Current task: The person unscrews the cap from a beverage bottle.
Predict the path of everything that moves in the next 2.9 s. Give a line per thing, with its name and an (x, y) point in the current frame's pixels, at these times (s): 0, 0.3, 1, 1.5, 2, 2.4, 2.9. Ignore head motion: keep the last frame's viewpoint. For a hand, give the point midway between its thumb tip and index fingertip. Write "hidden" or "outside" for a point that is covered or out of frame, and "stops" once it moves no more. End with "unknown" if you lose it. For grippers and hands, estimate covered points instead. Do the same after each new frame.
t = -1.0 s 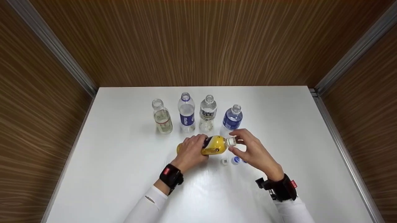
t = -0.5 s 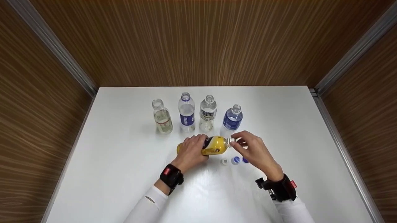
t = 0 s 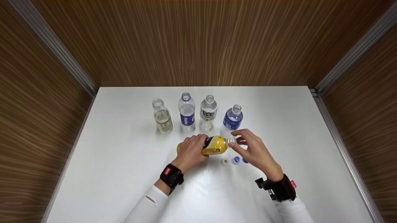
yellow beverage bottle: (205, 146) (205, 146) (203, 145) (203, 145) (203, 145) (205, 144) (207, 137)
white bottle cap: (233, 142) (233, 142) (250, 142) (262, 144) (257, 144) hidden hidden
left hand: (210, 145) (211, 146) (209, 145) (210, 145) (209, 144) (210, 143) (215, 136)
right hand: (234, 139) (235, 141) (250, 141) (262, 142) (258, 143) (257, 143) (259, 134)

